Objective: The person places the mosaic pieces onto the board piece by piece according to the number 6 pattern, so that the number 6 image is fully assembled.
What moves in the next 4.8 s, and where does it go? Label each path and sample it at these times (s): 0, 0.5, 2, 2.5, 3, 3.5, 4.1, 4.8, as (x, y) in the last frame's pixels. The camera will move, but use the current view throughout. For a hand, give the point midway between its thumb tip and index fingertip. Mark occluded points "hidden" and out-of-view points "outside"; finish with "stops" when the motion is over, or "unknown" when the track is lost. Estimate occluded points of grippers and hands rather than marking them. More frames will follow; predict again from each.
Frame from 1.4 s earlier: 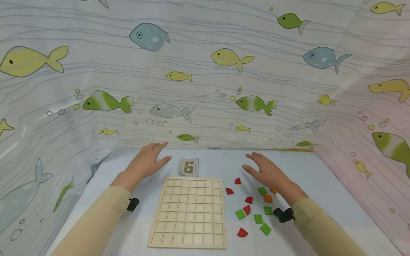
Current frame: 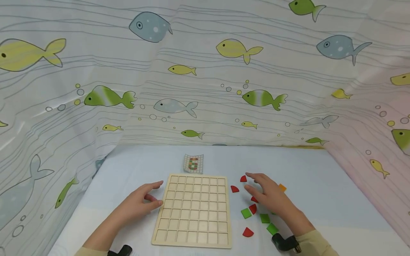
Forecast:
red quarter-circle tile: (234, 189) (234, 189) (235, 189) (235, 189) (229, 186) (214, 184) (206, 188) (204, 188)
left hand: (159, 193) (161, 205) (160, 207) stops
right hand: (242, 181) (237, 184) (229, 192) (230, 192) (223, 189) (209, 188) (201, 193) (199, 193)

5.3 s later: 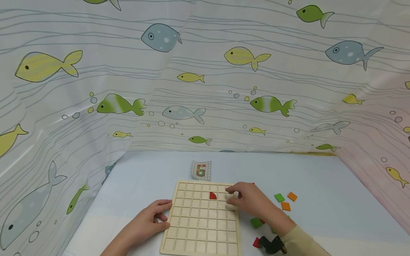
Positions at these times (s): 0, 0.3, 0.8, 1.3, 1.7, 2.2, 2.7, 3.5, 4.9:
orange square tile: (286, 206) (286, 206) (286, 206) (286, 206) (286, 206) (286, 206) (286, 206) (286, 206) (276, 201)
right hand: (223, 198) (234, 200) (249, 204) (264, 207) (276, 207) (287, 207) (283, 209) (284, 210) (274, 205)

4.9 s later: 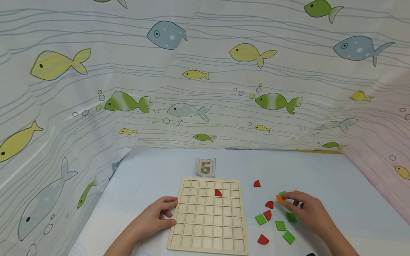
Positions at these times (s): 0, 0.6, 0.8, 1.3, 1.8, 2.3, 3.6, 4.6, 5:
orange square tile: (281, 199) (258, 192) (250, 192) (233, 193) (223, 191) (214, 192) stops
right hand: (279, 203) (256, 197) (247, 196) (230, 196) (219, 194) (209, 194) (205, 197) (215, 193) (221, 193)

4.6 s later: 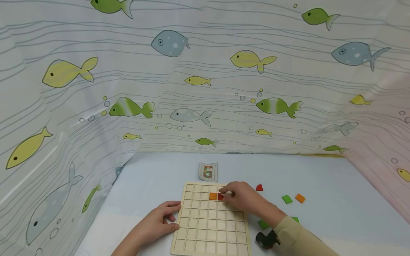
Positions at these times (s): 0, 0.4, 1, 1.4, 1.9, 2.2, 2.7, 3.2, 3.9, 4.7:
red quarter-circle tile: (259, 188) (259, 188) (259, 188) (259, 188) (259, 188) (259, 189) (259, 190) (256, 189) (243, 188) (225, 190)
right hand: (217, 197) (224, 197) (238, 192) (246, 190) (254, 190) (256, 192) (256, 193) (252, 192) (239, 191) (221, 193)

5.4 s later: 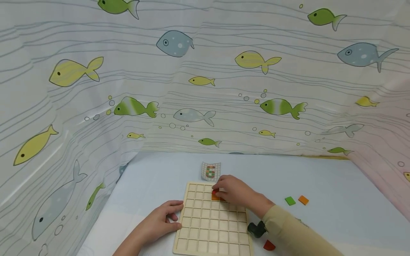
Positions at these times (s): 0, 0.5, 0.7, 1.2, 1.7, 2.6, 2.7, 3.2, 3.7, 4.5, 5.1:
red quarter-circle tile: (215, 192) (208, 195) stops
right hand: (211, 194) (204, 198) (203, 199) (202, 201) (205, 200) (235, 202) (239, 204) (257, 213) (270, 221) (277, 232) (278, 234)

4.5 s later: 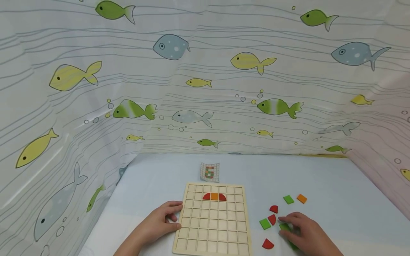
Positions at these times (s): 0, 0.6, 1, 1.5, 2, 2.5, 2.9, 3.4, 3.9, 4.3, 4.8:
green square tile: (284, 227) (284, 228) (285, 227) (286, 227) (285, 227) (285, 225) (280, 221) (261, 211) (238, 207) (223, 205) (214, 202)
right hand: (275, 230) (277, 233) (279, 231) (281, 232) (281, 232) (280, 231) (276, 226) (257, 216) (234, 210) (220, 207) (209, 204)

